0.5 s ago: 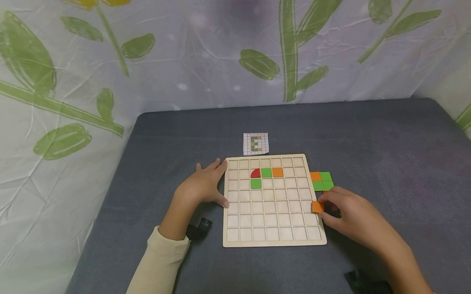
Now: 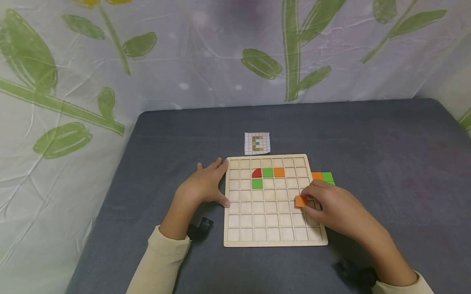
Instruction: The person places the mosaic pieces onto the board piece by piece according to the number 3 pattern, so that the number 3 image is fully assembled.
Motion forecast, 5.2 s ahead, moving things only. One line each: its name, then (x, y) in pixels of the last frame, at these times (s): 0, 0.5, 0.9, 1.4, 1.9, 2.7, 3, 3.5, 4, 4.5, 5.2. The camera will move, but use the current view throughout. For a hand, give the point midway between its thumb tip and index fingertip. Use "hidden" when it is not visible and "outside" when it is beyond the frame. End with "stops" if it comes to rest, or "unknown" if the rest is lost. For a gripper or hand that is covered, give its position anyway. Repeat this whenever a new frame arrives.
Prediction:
orange square tile: (300, 202) (283, 197) (275, 195) (269, 195) (263, 194) (258, 195) stops
right hand: (299, 205) (282, 198) (274, 196) (269, 196) (263, 196) (257, 197) (257, 200) (263, 198) (283, 191) (313, 180) (329, 187)

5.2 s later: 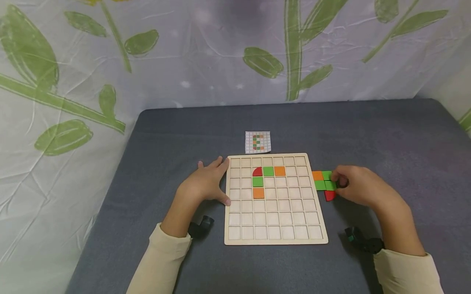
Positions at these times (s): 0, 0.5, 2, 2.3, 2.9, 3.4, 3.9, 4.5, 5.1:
green square tile: (330, 185) (331, 186) (296, 187) (285, 189) (273, 192) stops
right hand: (330, 186) (329, 189) (296, 190) (288, 192) (274, 193) (271, 194) (306, 177) (318, 174) (320, 175)

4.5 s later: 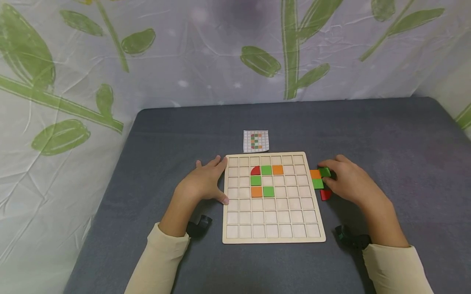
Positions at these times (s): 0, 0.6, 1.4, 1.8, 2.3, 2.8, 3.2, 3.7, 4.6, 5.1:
green square tile: (325, 172) (325, 173) (318, 175) (292, 181) (280, 190) (267, 199) (260, 203) stops
right hand: (315, 173) (317, 174) (309, 177) (290, 184) (277, 192) (265, 201) (258, 203) (256, 205) (258, 208) (278, 200)

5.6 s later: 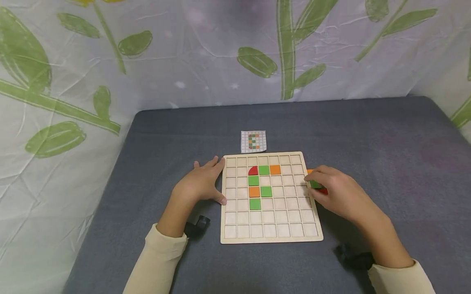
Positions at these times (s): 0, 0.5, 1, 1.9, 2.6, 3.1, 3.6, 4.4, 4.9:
red quarter-circle tile: (323, 191) (323, 191) (323, 191) (323, 191) (323, 193) (326, 198) (330, 204) (306, 198) (291, 202)
right hand: (301, 187) (312, 184) (309, 176) (311, 184) (315, 196) (319, 201) (324, 204) (304, 200) (292, 203)

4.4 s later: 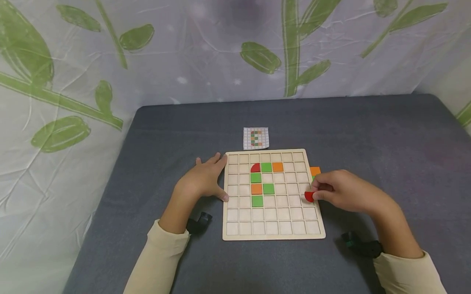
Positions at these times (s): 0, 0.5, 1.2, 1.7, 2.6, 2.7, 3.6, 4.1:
red quarter-circle tile: (310, 197) (294, 200) (276, 205) (271, 208) (259, 213) stops
right hand: (307, 198) (295, 201) (278, 206) (271, 209) (262, 211) (262, 211) (263, 208) (254, 213)

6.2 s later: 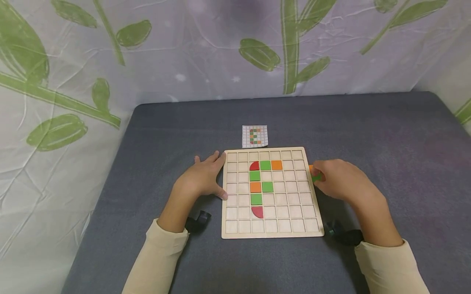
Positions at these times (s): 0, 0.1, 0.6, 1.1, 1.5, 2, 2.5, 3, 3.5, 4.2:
green square tile: (317, 178) (318, 178) (318, 179) (318, 180) (322, 180) (312, 184) (297, 193) (285, 203) (274, 211) (271, 212)
right hand: (311, 182) (313, 182) (313, 180) (317, 182) (320, 184) (311, 188) (301, 196) (287, 206) (278, 213) (275, 213)

